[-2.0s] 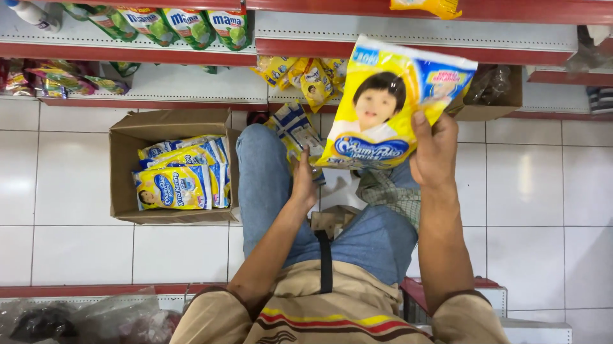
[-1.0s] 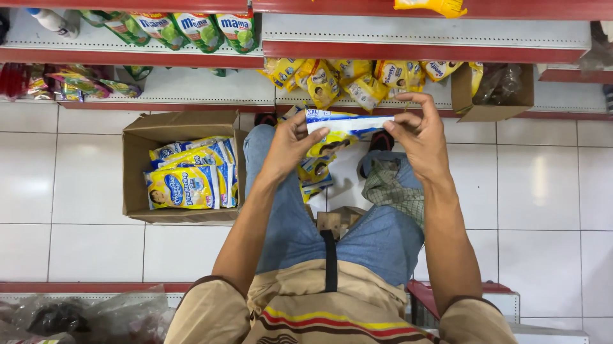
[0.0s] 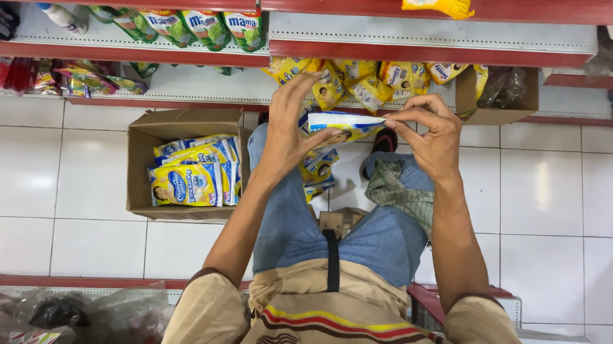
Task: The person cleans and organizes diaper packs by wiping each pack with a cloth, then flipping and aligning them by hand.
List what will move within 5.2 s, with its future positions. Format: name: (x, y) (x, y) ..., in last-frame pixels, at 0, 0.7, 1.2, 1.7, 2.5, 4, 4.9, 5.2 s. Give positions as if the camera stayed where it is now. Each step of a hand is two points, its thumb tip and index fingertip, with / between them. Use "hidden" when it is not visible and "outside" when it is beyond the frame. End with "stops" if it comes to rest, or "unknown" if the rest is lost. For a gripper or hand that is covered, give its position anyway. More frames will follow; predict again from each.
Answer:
strip of yellow MamyPoko diaper packs: (345, 128) (346, 135) (339, 128) (333, 182) (370, 155) (379, 108) (465, 81) (483, 129)
left hand: (337, 128)/(316, 81) (344, 138)/(335, 129) (300, 120)/(301, 120) (290, 128)/(317, 130) (344, 149)/(346, 120) (361, 125)/(343, 72) (310, 140)/(323, 142) (312, 127)/(334, 130)
right hand: (386, 125)/(390, 113) (363, 136)/(365, 128) (370, 121)/(372, 115) (363, 237)/(355, 227) (378, 170)/(384, 144) (383, 141)/(387, 102) (454, 107)/(484, 71) (480, 170)/(498, 112)

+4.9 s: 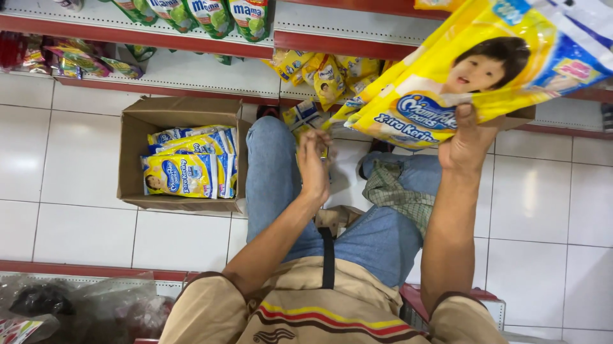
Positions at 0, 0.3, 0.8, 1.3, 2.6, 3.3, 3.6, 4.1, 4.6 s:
strip of yellow MamyPoko diaper packs: (474, 81) (486, 131) (368, 130) (393, 145) (382, 125) (390, 128) (383, 125) (401, 112) (475, 105)
left hand: (313, 132)/(325, 135) (314, 119)/(335, 124) (327, 107)/(335, 87) (325, 106)/(339, 93) (339, 112)/(355, 102) (340, 119)/(354, 107) (368, 141)/(352, 97) (365, 122)/(349, 67) (314, 126)/(333, 132)
right hand: (463, 106)/(493, 72) (485, 170)/(505, 114) (383, 133)/(383, 112) (411, 155)/(407, 115) (401, 120)/(413, 102) (407, 121)/(426, 99) (401, 119)/(415, 90) (393, 157)/(390, 120) (464, 140)/(474, 105)

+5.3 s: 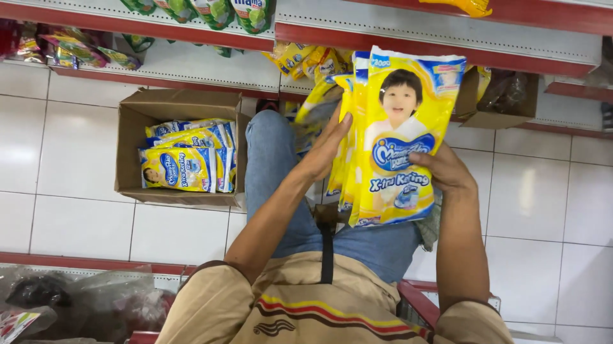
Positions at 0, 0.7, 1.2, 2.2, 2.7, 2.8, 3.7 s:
strip of yellow MamyPoko diaper packs: (397, 139) (435, 165) (412, 144) (383, 122) (382, 124) (384, 125) (466, 103)
left hand: (345, 116)/(355, 101) (344, 128)/(327, 101) (348, 135)/(355, 116) (351, 135)/(339, 105) (346, 126)/(337, 103) (349, 127)/(338, 101) (405, 122)/(405, 69)
right hand: (411, 157)/(407, 132) (434, 181)/(424, 129) (422, 184)/(429, 130) (418, 120)/(420, 99) (418, 137)/(412, 98) (415, 135)/(414, 92) (460, 152)/(442, 127)

